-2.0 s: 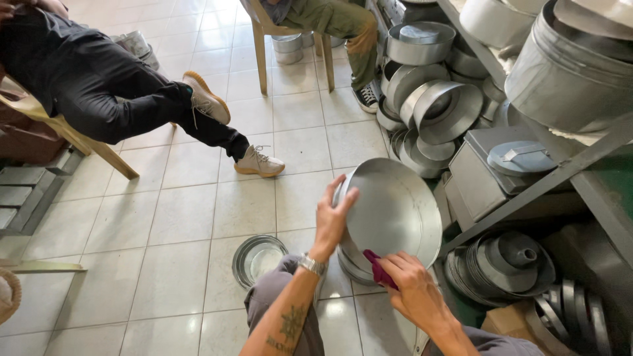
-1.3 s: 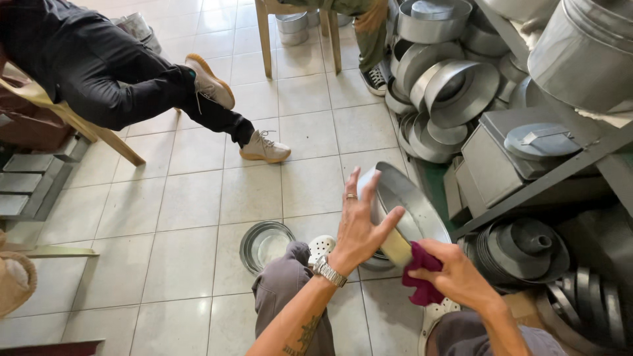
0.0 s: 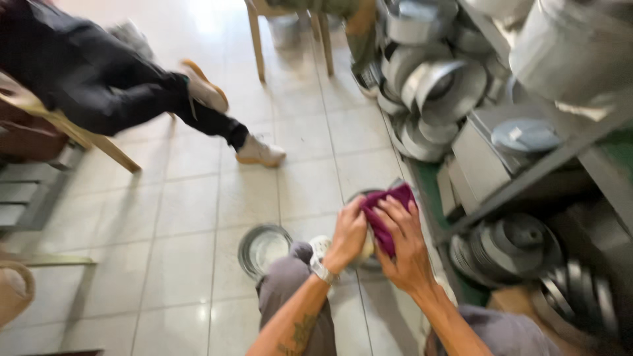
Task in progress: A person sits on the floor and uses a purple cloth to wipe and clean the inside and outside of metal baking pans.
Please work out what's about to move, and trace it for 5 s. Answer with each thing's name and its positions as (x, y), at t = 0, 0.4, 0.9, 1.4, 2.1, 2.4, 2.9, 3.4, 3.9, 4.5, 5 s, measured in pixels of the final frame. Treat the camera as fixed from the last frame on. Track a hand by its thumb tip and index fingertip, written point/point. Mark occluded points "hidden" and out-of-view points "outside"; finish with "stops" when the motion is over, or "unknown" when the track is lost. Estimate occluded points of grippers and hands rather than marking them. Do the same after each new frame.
round metal baking pan: (381, 225) (379, 234) (398, 233) (403, 231) (394, 240) (392, 233) (384, 240) (392, 235) (381, 231) stops
purple cloth: (389, 213) (399, 209) (446, 207) (447, 217) (441, 218) (424, 212) (401, 230) (472, 211) (468, 220) (435, 217) (390, 226)
left hand: (366, 203)/(376, 202) (376, 204)/(379, 218) (386, 216)/(377, 230) (372, 229)/(386, 227) (374, 220)/(382, 226) (386, 214)/(373, 236) (388, 211)/(380, 236) (379, 212)/(377, 227) (369, 213)/(370, 222) (374, 216)/(382, 219) (374, 210)/(380, 229)
right hand: (376, 231)/(376, 205) (390, 231)/(394, 200) (446, 211)/(438, 195) (463, 205)/(449, 196) (451, 216)/(439, 206) (426, 219)/(418, 202) (401, 242)/(403, 212) (510, 202)/(486, 190) (472, 208)/(484, 203) (427, 238)/(428, 216) (384, 247)/(374, 225)

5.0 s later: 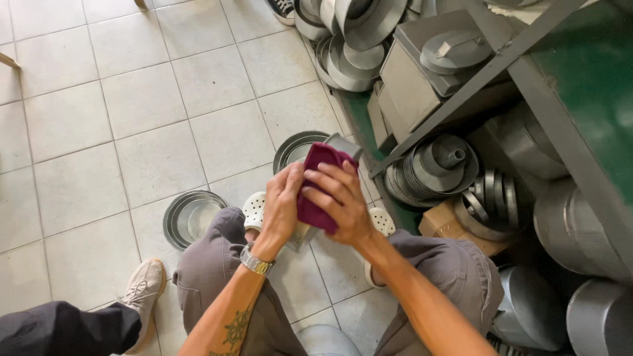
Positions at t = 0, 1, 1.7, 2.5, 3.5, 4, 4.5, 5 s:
round metal baking pan: (316, 188) (313, 198) (337, 182) (318, 195) (341, 180) (330, 153) (327, 194) (313, 207)
purple cloth: (322, 185) (331, 172) (388, 157) (327, 187) (389, 163) (315, 176) (350, 157) (393, 223)
left hand: (301, 167)/(312, 187) (301, 168)/(306, 186) (310, 178)/(302, 203) (308, 171)/(312, 197) (306, 187)/(314, 167) (281, 171)/(287, 154) (318, 194)/(324, 205) (230, 148)/(246, 145)
right hand: (318, 211)/(304, 185) (343, 183)/(323, 163) (379, 156)/(378, 136) (318, 220)/(314, 179) (399, 148)/(394, 142) (309, 220)/(296, 191) (343, 184)/(325, 166) (371, 203)/(361, 181)

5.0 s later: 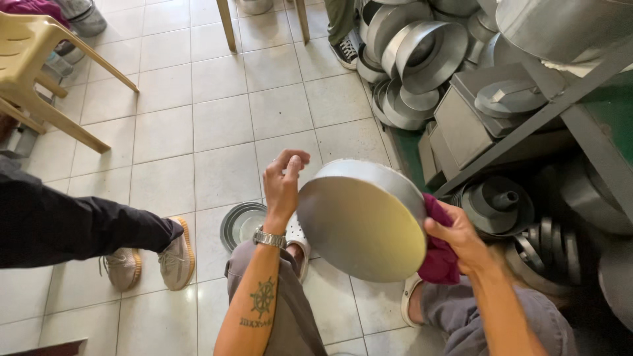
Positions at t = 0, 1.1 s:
round metal baking pan: (362, 221) (392, 190)
purple cloth: (438, 245) (351, 247)
left hand: (300, 160)/(312, 159) (360, 172)/(345, 145)
right hand: (418, 223)/(410, 203) (356, 234)/(345, 208)

